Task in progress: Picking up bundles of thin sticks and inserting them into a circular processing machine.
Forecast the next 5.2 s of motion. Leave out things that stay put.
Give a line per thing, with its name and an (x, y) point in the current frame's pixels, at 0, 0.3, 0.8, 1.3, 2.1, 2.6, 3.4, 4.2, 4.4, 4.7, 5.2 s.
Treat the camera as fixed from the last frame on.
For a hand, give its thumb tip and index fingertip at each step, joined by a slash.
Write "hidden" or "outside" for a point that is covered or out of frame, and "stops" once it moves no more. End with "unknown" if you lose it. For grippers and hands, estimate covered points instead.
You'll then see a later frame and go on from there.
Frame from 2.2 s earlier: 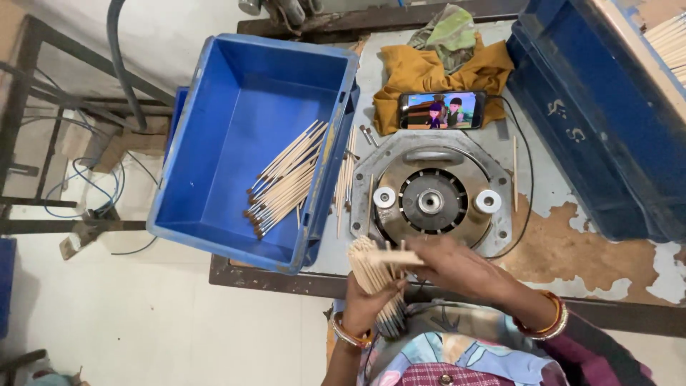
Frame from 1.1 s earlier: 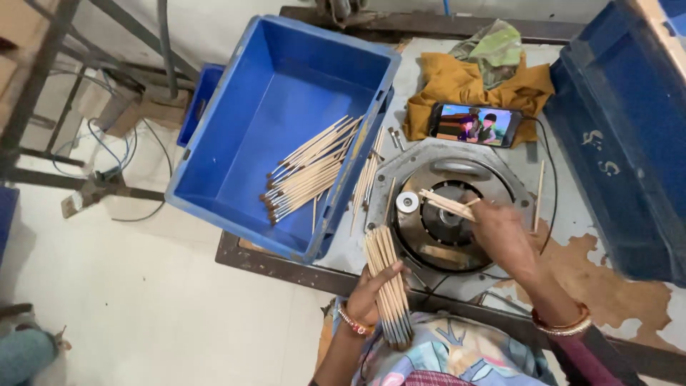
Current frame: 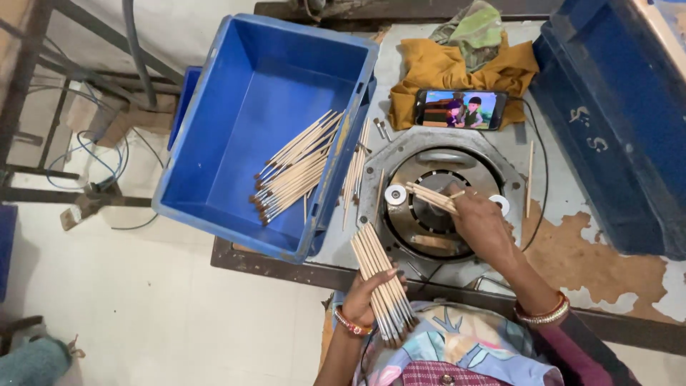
bundle of thin wooden brushes: (383, 283) (384, 281) (382, 281) (392, 280) (397, 282) (385, 286) (384, 290) (383, 286) (387, 289) (389, 275) (389, 284)
bunch of thin wooden brushes: (445, 204) (440, 228) (445, 206) (443, 246) (437, 257) (444, 206) (448, 209) (450, 207) (445, 217) (478, 227) (452, 205)
left hand: (391, 272)/(390, 262) (406, 286)/(398, 262) (388, 266)/(389, 261) (410, 275)/(407, 260) (412, 279)/(408, 260) (394, 274)/(395, 266) (392, 275)/(394, 269) (390, 274)/(390, 265) (401, 278)/(400, 269) (409, 273)/(403, 256) (399, 278)/(402, 268)
right hand: (455, 210)/(453, 194) (437, 240)/(433, 219) (459, 208)/(451, 192) (450, 258)/(447, 240) (438, 263)/(439, 249) (457, 208)/(449, 196) (460, 212)/(453, 192) (461, 213)/(453, 194) (448, 229)/(444, 205) (461, 247)/(453, 229) (456, 219)/(451, 197)

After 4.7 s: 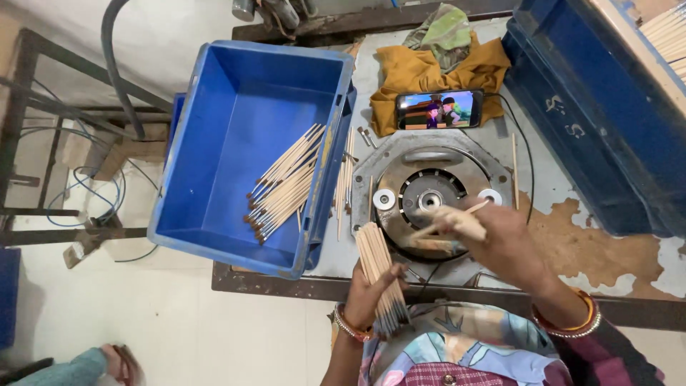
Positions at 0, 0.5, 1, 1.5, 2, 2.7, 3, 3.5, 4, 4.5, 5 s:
bundle of thin wooden brushes: (382, 279) (382, 287) (387, 288) (383, 278) (377, 290) (379, 290) (380, 290) (380, 293) (385, 285) (385, 291) (389, 281)
bunch of thin wooden brushes: (461, 223) (436, 204) (439, 206) (411, 258) (435, 208) (438, 210) (428, 217) (437, 211) (417, 268) (430, 214) (445, 236)
left hand: (401, 275)/(395, 259) (392, 281)/(394, 270) (389, 268)/(390, 262) (404, 282)/(399, 268) (387, 279)/(384, 273) (386, 275)/(389, 267) (395, 282)/(393, 272) (383, 274)/(384, 265) (398, 286)/(393, 265) (397, 284)/(393, 270) (407, 281)/(403, 267)
right hand: (446, 244)/(437, 227) (441, 217)/(433, 197) (455, 210)/(442, 188) (420, 260)/(418, 242) (446, 210)/(435, 194) (451, 210)/(441, 195) (430, 227)/(428, 207) (444, 216)/(439, 196) (423, 272)/(416, 255) (442, 215)/(437, 198) (422, 245)/(430, 246)

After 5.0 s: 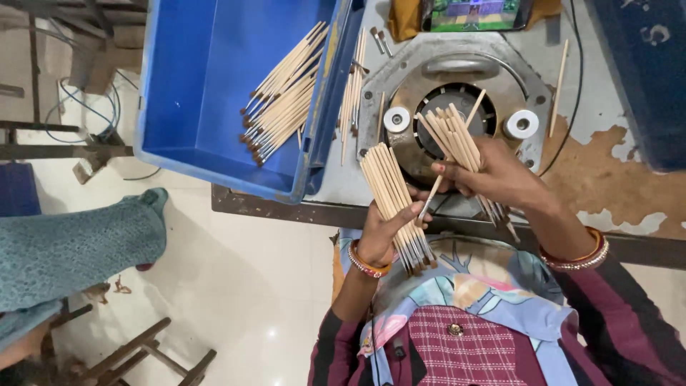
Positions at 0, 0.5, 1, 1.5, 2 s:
bunch of thin wooden brushes: (465, 159) (458, 159) (580, 71) (514, 228) (602, 157)
left hand: (416, 208)/(412, 193) (420, 211)/(412, 193) (407, 204)/(398, 186) (395, 194)/(394, 193) (396, 195)/(394, 191)
right hand: (437, 170)/(445, 170) (432, 171)/(444, 174) (572, 33)/(571, 32) (490, 235)/(489, 234) (589, 178)/(619, 163)

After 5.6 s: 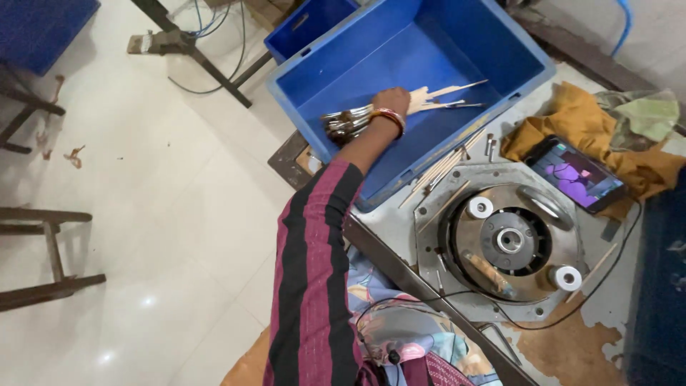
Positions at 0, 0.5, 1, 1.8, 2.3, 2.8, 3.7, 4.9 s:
large bundle of wooden brushes: (384, 113) (416, 97) (410, 95) (451, 314) (444, 324) (431, 325) (415, 289) (422, 321)
small bunch of wooden brushes: hidden hidden hidden hidden hidden hidden (632, 327) (481, 302)
left hand: (400, 101)/(400, 99) (439, 83)/(441, 74) (438, 85)/(437, 82) (481, 344)/(499, 314) (483, 348)/(495, 323) (458, 323)/(471, 300) (448, 285)/(447, 274) (455, 321)/(463, 294)

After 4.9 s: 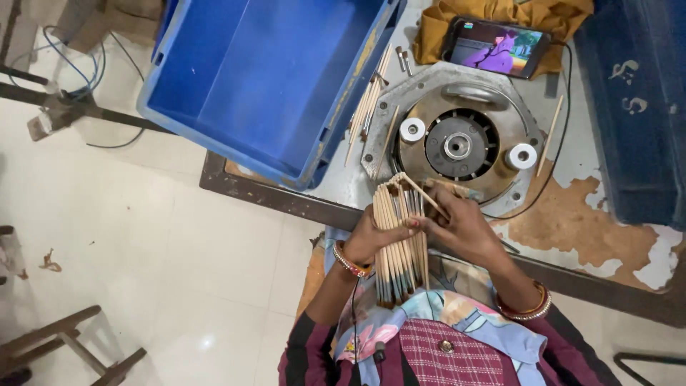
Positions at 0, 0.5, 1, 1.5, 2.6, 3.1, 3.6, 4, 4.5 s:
large bundle of wooden brushes: (397, 241) (393, 244) (395, 244) (381, 235) (384, 237) (382, 238) (385, 224) (378, 235) (382, 224)
small bunch of wooden brushes: (427, 199) (433, 199) (431, 203) (398, 213) (582, 140) (474, 143) (501, 177) (461, 136) (492, 140)
left hand: (411, 229)/(410, 201) (411, 234)/(410, 210) (410, 231)/(407, 208) (394, 215)/(399, 200) (388, 206)/(389, 194) (390, 214)/(389, 203) (406, 214)/(400, 193) (389, 213)/(384, 195) (401, 204)/(393, 192)
right hand: (415, 221)/(433, 210) (421, 219)/(427, 191) (423, 223)/(424, 185) (409, 268)/(401, 262) (558, 141)/(564, 148) (474, 152)/(480, 149) (490, 182)/(487, 171) (468, 146)/(469, 134) (497, 156)/(495, 154)

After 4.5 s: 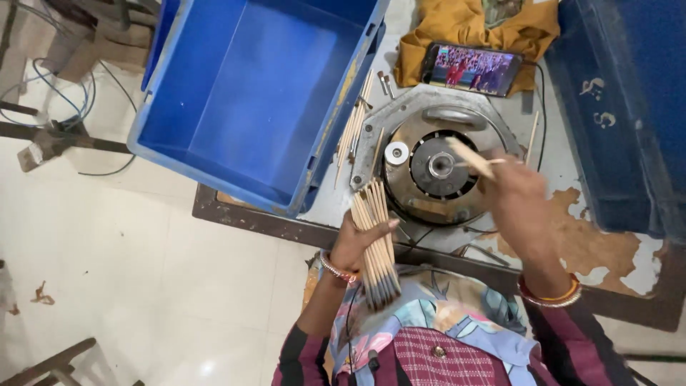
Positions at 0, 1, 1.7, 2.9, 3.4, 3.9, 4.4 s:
small bunch of wooden brushes: (476, 161) (451, 164) (445, 170) (467, 171) (502, 185) (454, 155) (495, 192)
left hand: (393, 225)/(385, 212) (377, 226)/(377, 219) (390, 232)/(383, 214) (390, 235)/(384, 218) (394, 228)/(390, 215) (389, 235)/(386, 221) (398, 241)/(389, 220)
right hand: (482, 176)/(480, 174) (464, 172)/(461, 161) (465, 181)/(460, 161) (457, 178)/(460, 169) (489, 197)/(475, 193) (448, 165)/(458, 154) (475, 200)/(476, 178)

